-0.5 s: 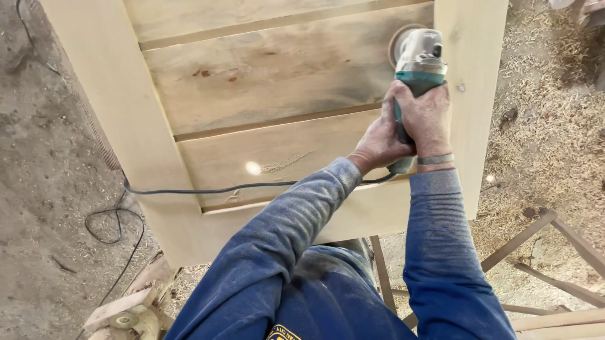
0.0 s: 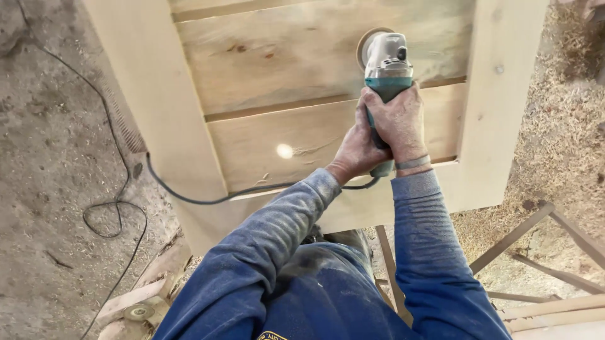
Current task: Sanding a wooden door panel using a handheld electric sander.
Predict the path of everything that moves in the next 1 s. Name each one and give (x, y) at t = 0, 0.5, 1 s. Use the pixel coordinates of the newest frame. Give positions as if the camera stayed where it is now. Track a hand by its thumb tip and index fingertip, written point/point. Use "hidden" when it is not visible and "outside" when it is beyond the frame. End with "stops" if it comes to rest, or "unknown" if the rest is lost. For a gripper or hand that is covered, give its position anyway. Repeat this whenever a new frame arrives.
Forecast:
teal and silver electric sander: (388, 85) (274, 99) (242, 130)
left hand: (402, 149)/(356, 91) (307, 158)/(267, 112) (291, 180)/(256, 149)
right hand: (367, 91)/(397, 84) (254, 111)/(288, 97) (224, 150)/(258, 129)

